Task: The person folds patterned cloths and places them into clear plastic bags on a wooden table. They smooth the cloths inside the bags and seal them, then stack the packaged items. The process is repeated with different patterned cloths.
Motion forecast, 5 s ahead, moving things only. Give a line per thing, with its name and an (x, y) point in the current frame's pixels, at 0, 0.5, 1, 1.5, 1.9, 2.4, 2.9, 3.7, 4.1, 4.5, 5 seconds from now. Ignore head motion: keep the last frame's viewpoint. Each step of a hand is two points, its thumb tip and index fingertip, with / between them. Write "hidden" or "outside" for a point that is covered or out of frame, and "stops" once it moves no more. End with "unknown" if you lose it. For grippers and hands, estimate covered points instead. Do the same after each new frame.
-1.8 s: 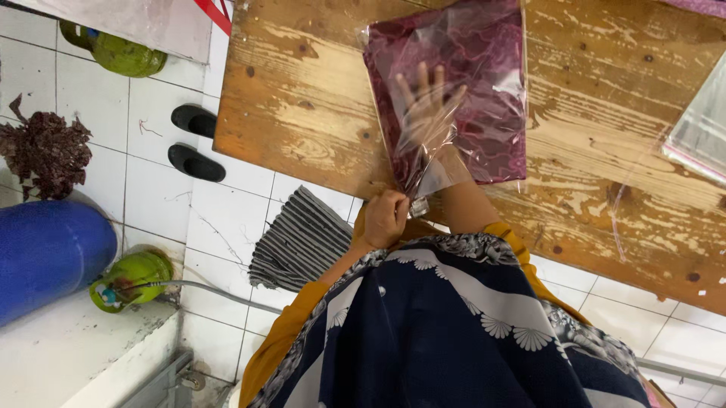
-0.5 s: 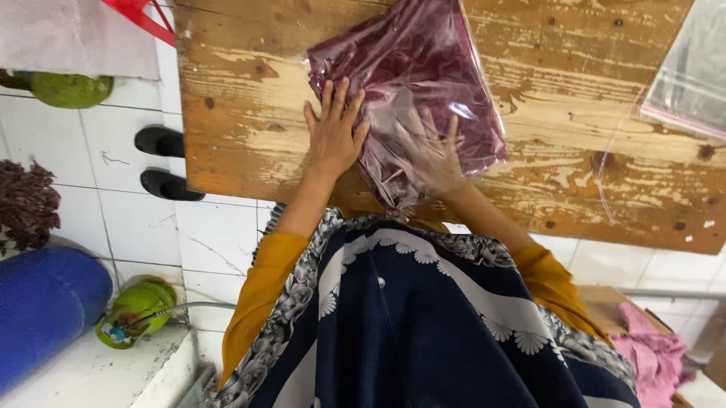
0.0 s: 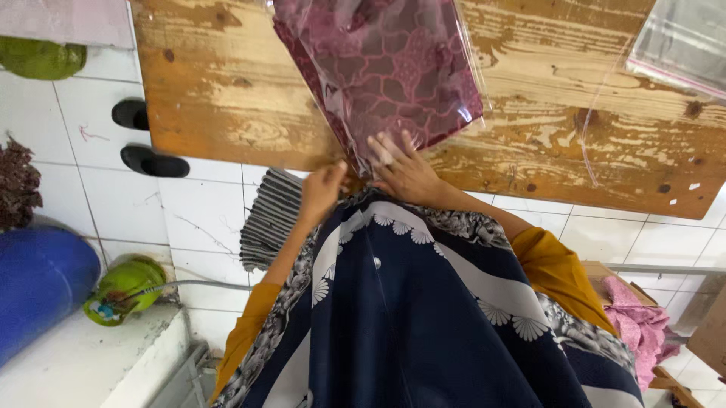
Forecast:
maroon patterned cloth in clear plastic bag: (380, 66) (389, 75) (383, 77) (384, 66) (384, 61) (382, 43) (383, 65) (380, 65) (379, 56) (388, 51) (425, 127)
left hand: (343, 159)/(340, 166) (348, 160)/(352, 158) (344, 159)/(352, 157) (345, 158)/(352, 155) (349, 155)/(357, 152) (358, 154)/(365, 154) (366, 149)/(372, 153) (362, 157)/(352, 156) (354, 155)/(339, 151) (335, 148)/(327, 139) (271, 95)/(274, 93)
right hand: (374, 187)/(369, 158) (390, 171)/(380, 168) (356, 176)/(357, 170) (363, 166)/(367, 161) (362, 169)/(363, 163) (369, 167)/(374, 161) (405, 179)/(411, 174) outside (532, 88)/(551, 63) (489, 63)/(494, 69) outside

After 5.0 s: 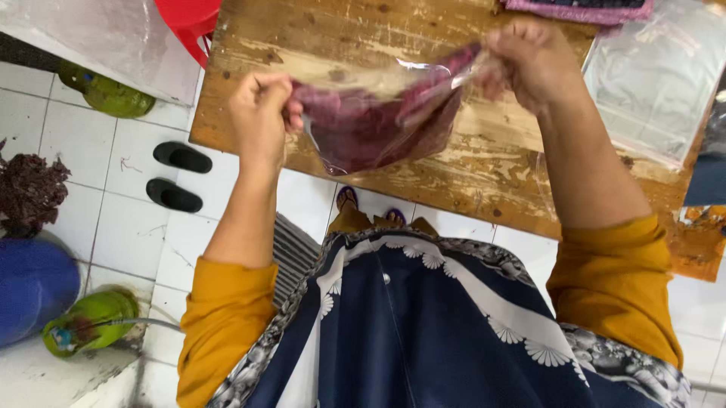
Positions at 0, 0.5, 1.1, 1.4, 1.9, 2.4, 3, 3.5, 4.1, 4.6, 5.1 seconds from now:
maroon patterned cloth in clear plastic bag: (383, 116) (378, 96) (380, 113) (377, 110) (373, 101) (369, 98) (367, 93) (348, 76) (351, 85) (344, 65) outside
left hand: (284, 76)/(286, 76) (342, 172)/(335, 151) (350, 198)/(350, 191) (341, 191)/(341, 188) (334, 167)/(329, 166) (361, 174)/(355, 146) (292, 133)/(288, 107) (297, 98)/(275, 82) (302, 72)/(290, 51) (289, 96)/(284, 101) outside
right hand: (491, 31)/(491, 48) (474, 124)/(477, 124) (445, 175)/(439, 164) (448, 158)/(443, 155) (436, 143)/(447, 136) (429, 141)/(431, 125) (370, 143)/(358, 123) (431, 31)/(443, 11) (371, 83)/(377, 51) (400, 69)/(416, 51) outside

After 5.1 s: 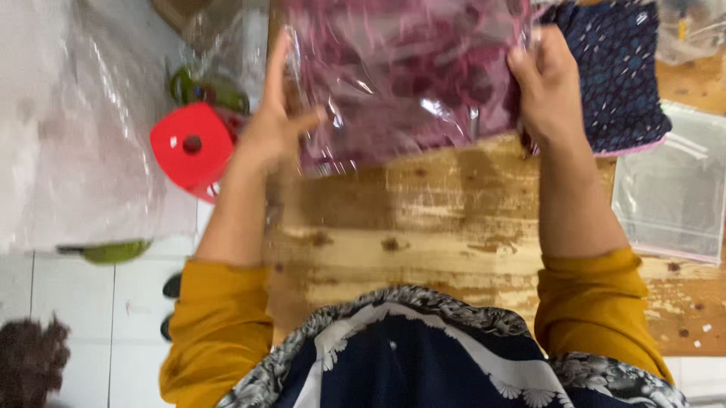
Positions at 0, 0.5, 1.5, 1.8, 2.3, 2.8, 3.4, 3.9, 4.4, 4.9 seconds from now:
maroon patterned cloth in clear plastic bag: (408, 74) outside outside outside outside outside outside outside outside outside
left hand: (318, 124)/(280, 57) outside outside (297, 17)/outside (345, 121)/(325, 92) (511, 211)/(519, 192) (528, 125)/(539, 99) outside/(408, 4) outside (559, 117)/(555, 91)
right hand: (513, 62)/(515, 56) outside outside (469, 40)/(504, 12) (502, 115)/(504, 104) (623, 153)/(650, 129) (661, 157)/(684, 138) (651, 132)/(650, 124) (636, 137)/(634, 129) (634, 122)/(658, 100)

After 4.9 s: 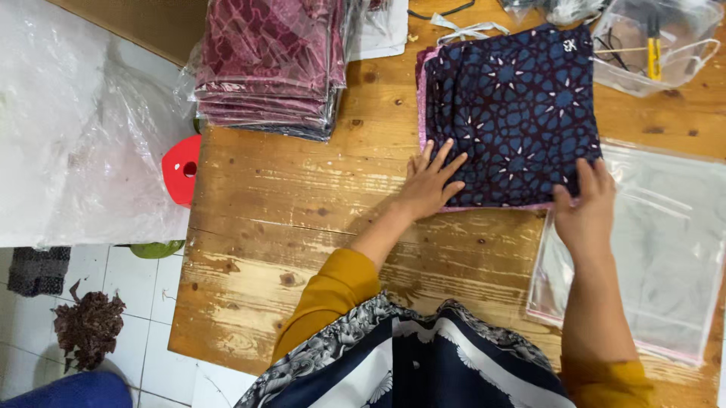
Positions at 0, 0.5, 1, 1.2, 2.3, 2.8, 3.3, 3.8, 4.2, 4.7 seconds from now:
empty clear plastic bag: hidden hidden hidden hidden (614, 235) (600, 262) (443, 290) (362, 264) (354, 249) (360, 253)
left hand: (464, 186)/(467, 157) (427, 174)/(422, 170) (434, 193)/(418, 193) (435, 191)/(419, 190) (483, 250)/(485, 249) (488, 226)/(510, 246) (402, 269)/(405, 267) (321, 281)/(323, 281) (330, 289)/(330, 286) (328, 285)/(319, 270)
right hand: (558, 190)/(580, 166) (603, 184)/(623, 166) (572, 184)/(599, 166) (571, 189)/(596, 172) (567, 241)/(568, 240) (574, 263)/(573, 259) (407, 325)/(407, 306) (408, 302)/(415, 274) (421, 283)/(423, 267) (433, 282)/(438, 272)

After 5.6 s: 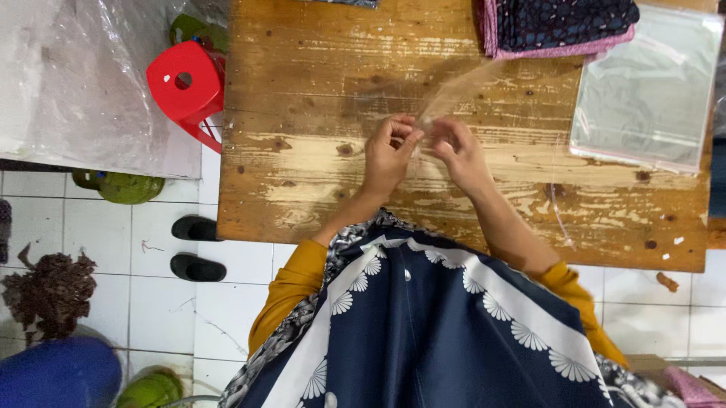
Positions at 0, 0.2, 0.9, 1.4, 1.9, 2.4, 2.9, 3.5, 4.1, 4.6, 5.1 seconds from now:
empty clear plastic bag: (425, 108) (424, 103) (391, 151) (376, 146) (372, 160) (381, 134) (404, 104) (378, 111) (377, 112) (373, 118) (380, 116)
left hand: (418, 135)/(410, 133) (420, 137)/(412, 129) (364, 211)/(364, 192) (354, 210)/(359, 211) (352, 208)/(353, 203) (359, 209)/(358, 205) (369, 182)/(373, 179) (378, 165)/(374, 158) (368, 172)/(374, 167) (341, 158)/(346, 157) (403, 161)/(399, 158)
right hand: (436, 146)/(437, 128) (415, 118)/(417, 105) (384, 220)/(378, 208) (446, 124)/(457, 103) (421, 112)/(411, 110) (424, 67)/(427, 58) (410, 161)/(408, 147) (386, 168)/(386, 163) (383, 174)/(385, 159) (390, 137)/(385, 137) (421, 166)/(412, 166)

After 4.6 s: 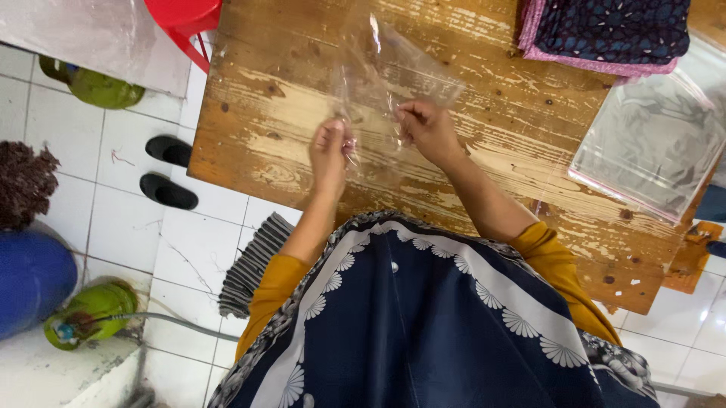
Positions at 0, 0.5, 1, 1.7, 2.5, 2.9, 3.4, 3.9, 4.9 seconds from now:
empty clear plastic bag: (388, 96) (394, 93) (559, 41) stops
navy star-patterned cloth: (613, 27) (613, 27) (647, 6) outside outside outside outside stops
left hand: (343, 126)/(348, 126) (405, 144)/(402, 140) (493, 73)/(485, 61) outside outside outside outside outside outside
right hand: (399, 117)/(394, 115) (420, 151)/(412, 148) (640, 75)/(654, 52) (648, 49)/(649, 38) outside outside outside outside outside

